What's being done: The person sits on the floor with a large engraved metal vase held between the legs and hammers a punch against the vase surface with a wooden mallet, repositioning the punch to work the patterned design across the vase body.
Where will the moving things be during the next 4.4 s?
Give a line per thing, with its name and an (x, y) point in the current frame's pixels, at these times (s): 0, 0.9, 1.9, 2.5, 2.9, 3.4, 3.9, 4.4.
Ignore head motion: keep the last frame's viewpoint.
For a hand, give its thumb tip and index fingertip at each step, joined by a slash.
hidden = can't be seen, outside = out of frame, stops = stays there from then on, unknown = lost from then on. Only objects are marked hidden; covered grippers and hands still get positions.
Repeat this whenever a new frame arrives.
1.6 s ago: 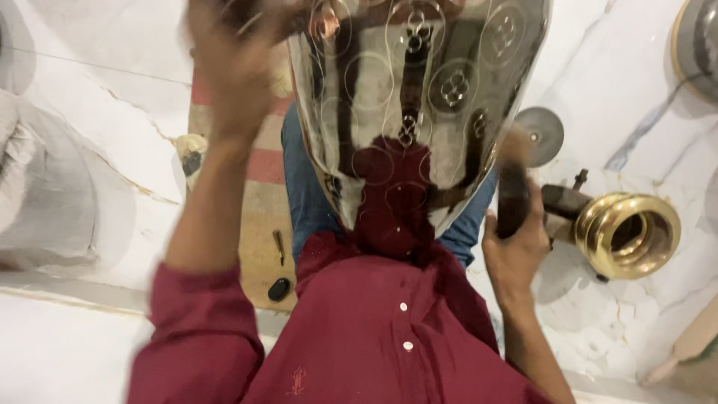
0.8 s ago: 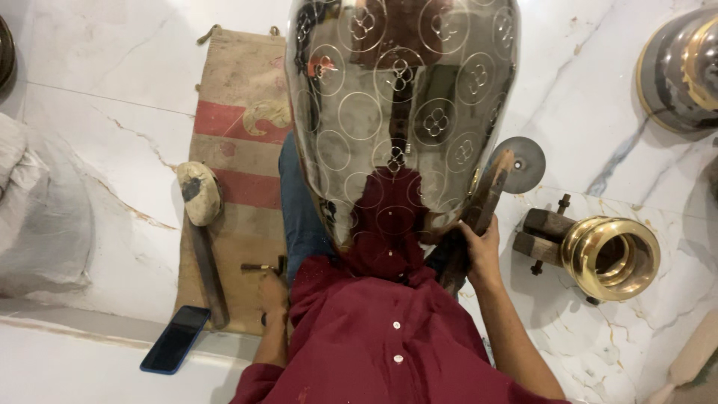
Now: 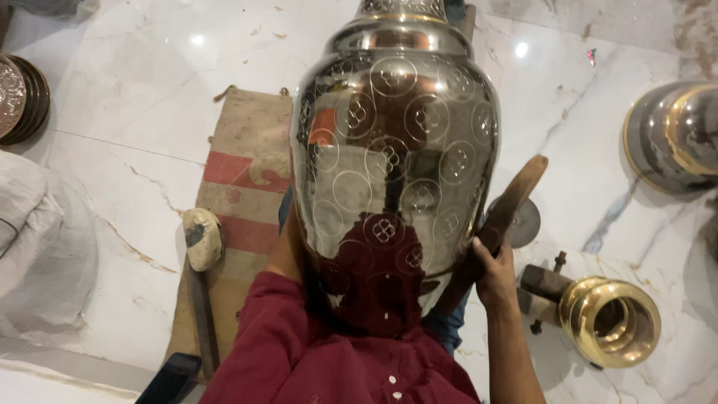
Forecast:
flat wooden mallet stick: (494, 230) (513, 238) (580, 304) (456, 272) (451, 281) (521, 279) (494, 282) (547, 302)
dark metal punch: hidden (230, 153) (446, 265) (372, 280) (370, 296) (444, 266) (453, 254) (451, 259)
left hand: (323, 136)/(341, 141) (250, 143)/(248, 133) (430, 262)/(468, 238) (390, 253)/(375, 236) (387, 249)/(369, 241) (429, 260)/(457, 240) (434, 254)/(474, 235) (436, 260)/(473, 241)
right hand: (475, 235)/(487, 212) (486, 237)/(519, 215) (514, 305)/(553, 299) (525, 306)/(466, 251) (514, 304)/(451, 248) (533, 304)/(567, 273) (487, 309)/(512, 272) (511, 302)/(569, 287)

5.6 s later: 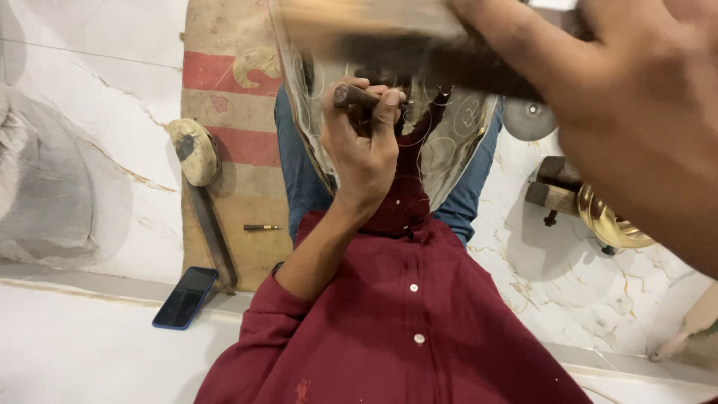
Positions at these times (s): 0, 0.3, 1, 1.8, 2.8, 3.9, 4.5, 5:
flat wooden mallet stick: (449, 54) (447, 28) (511, 59) (578, 136) (579, 111) (519, 35) (491, 21) (606, 78)
dark metal punch: (361, 99) (361, 95) (403, 89) (454, 59) (451, 91) (365, 78) (378, 62) (462, 61)
left hand: (392, 97)/(366, 82) (392, 93)/(364, 77) (430, 88)/(416, 69) (453, 90)/(473, 67) (444, 119)/(467, 76) (397, 86)/(372, 59) (405, 79)/(386, 62) (444, 95)/(471, 42)
right hand: (574, 65)/(506, 13) (518, 49)/outside (584, 96)/(572, 51) (543, 176)/(606, 129) (566, 153)/(628, 78) (600, 55)/outside (580, 74)/outside (591, 123)/(665, 66)

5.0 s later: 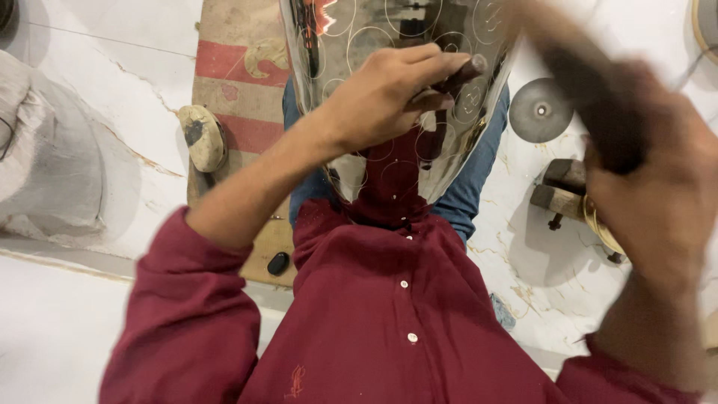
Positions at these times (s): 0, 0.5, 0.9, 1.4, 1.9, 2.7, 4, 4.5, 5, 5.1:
flat wooden mallet stick: (595, 95) (562, 184) (528, 208) (526, 162) (555, 138) (486, 32) (523, 36) (499, 66) (629, 69) (635, 89)
dark metal punch: (462, 74) (480, 120) (477, 142) (483, 89) (471, 88) (385, 72) (382, 100) (387, 106) (444, 76) (457, 80)
left hand: (445, 104)/(471, 57) (452, 137)/(495, 116) (445, 144)/(482, 138) (450, 107)/(504, 77) (450, 108)/(491, 73) (407, 93)/(396, 58) (411, 100)/(384, 82) (410, 92)/(392, 71) (446, 102)/(451, 65) (453, 106)/(466, 72)
right hand: (580, 136)/(646, 87) (519, 193)/(580, 172) (501, 206)/(550, 197) (510, 196)/(546, 151) (546, 173)/(602, 143) (563, 72)/outside (632, 53)/outside (554, 71)/outside (603, 113)/(620, 86) (595, 123)/(618, 95)

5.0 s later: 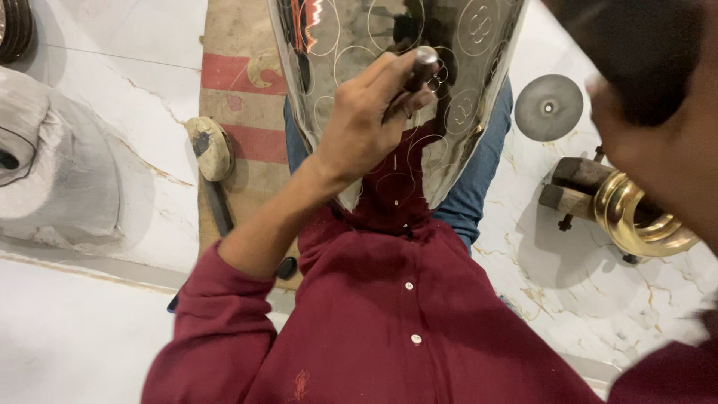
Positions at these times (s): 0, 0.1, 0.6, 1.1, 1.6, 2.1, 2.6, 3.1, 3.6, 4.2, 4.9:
large engraved metal vase: (395, 43) (395, 43) (395, 43) (395, 43) (395, 43) (395, 43) (395, 43) (404, 15) (400, 23) outside outside
flat wooden mallet stick: (634, 45) (642, 67) (648, 176) (568, 185) (550, 199) (558, 181) (549, 139) (530, 120) (526, 116) (574, 137) (603, 106)
dark metal punch: (422, 67) (438, 70) (463, 97) (475, 128) (502, 79) (480, 126) outside (287, 31) (262, 40) (355, 30) (464, 54)
left hand: (428, 95)/(427, 54) (436, 100)/(446, 61) (446, 121)/(474, 86) (449, 140)/(486, 123) (488, 110)/(538, 70) (455, 145)/(502, 118) outside (272, 3)/outside (246, 5)/(254, 9) (393, 54)/(380, 1) (440, 78)/(484, 30)
right hand: (607, 97)/(624, 65) (598, 108)/(623, 75) (585, 176)/(617, 167) (520, 200)/(564, 189) (497, 208)/(561, 195) (538, 197)/(582, 190) (506, 152)/(536, 129) (512, 119)/(510, 98) (509, 93)/(503, 81) (522, 171)/(579, 140) (606, 140)/(711, 62)

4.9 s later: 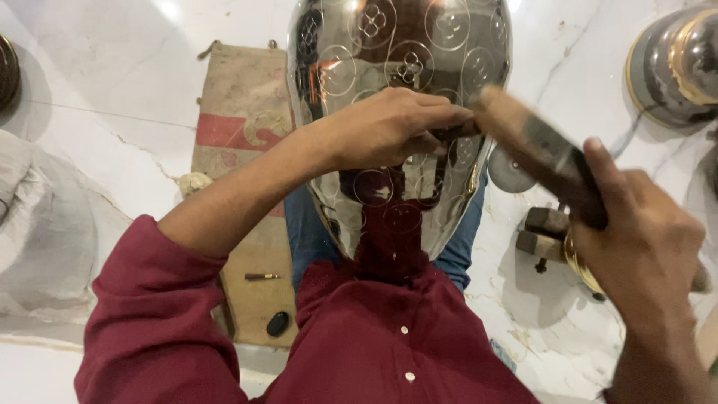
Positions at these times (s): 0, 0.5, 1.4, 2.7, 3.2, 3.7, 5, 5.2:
flat wooden mallet stick: (567, 174) (486, 130) (577, 204) (620, 88) (360, 92) (442, 67) (612, 103) (566, 142)
dark metal punch: (454, 130) (367, 160) (470, 105) (421, 102) (368, 150) (359, 133) (450, 105) (468, 118)
left hand: (435, 148)/(471, 114) (389, 144)/(373, 135) (457, 134)/(492, 90) (425, 128)/(427, 88) (395, 138)/(379, 133) (390, 133)/(362, 121) (437, 130)/(446, 95) (443, 141)/(470, 110)
right hand: (571, 200)/(642, 147) (512, 145)/(410, 93) (523, 228)/(598, 186) (573, 155)/(597, 117) (453, 108)/(455, 68) (509, 107)/(462, 53) (573, 151)/(582, 82) (571, 197)/(588, 139)

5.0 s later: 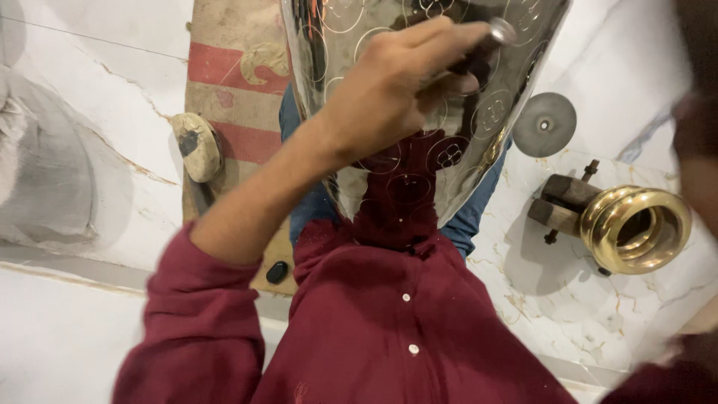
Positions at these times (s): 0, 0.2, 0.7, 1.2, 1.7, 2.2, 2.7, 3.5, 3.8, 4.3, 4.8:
flat wooden mallet stick: (701, 56) (623, 104) (657, 132) (670, 185) (696, 121) (420, 56) (602, 48) (685, 53) (602, 70) (651, 167) (602, 226)
dark metal punch: (485, 47) (505, 65) (499, 25) (501, 82) (464, 67) (368, 102) (376, 78) (431, 60) (428, 76) (506, 96) (508, 140)
left hand: (464, 80)/(483, 33) (470, 93)/(509, 55) (481, 77)/(512, 26) (467, 105)/(520, 61) (459, 102)/(475, 54) (403, 102)/(376, 82) (412, 87)/(384, 62) (445, 90)/(433, 45) (448, 92)/(439, 47) (479, 111)/(519, 81) (470, 136)/(519, 129)
right hand: (629, 117)/(669, 24) (611, 172)/(654, 104) (568, 185)/(672, 130) (611, 186)/(637, 177) (618, 158)/(652, 132) (556, 98)/(578, 65) (624, 119)/(643, 97) (646, 112)/(657, 100) (658, 118)/(663, 110) (604, 191)/(644, 170) (527, 204)/(599, 199)

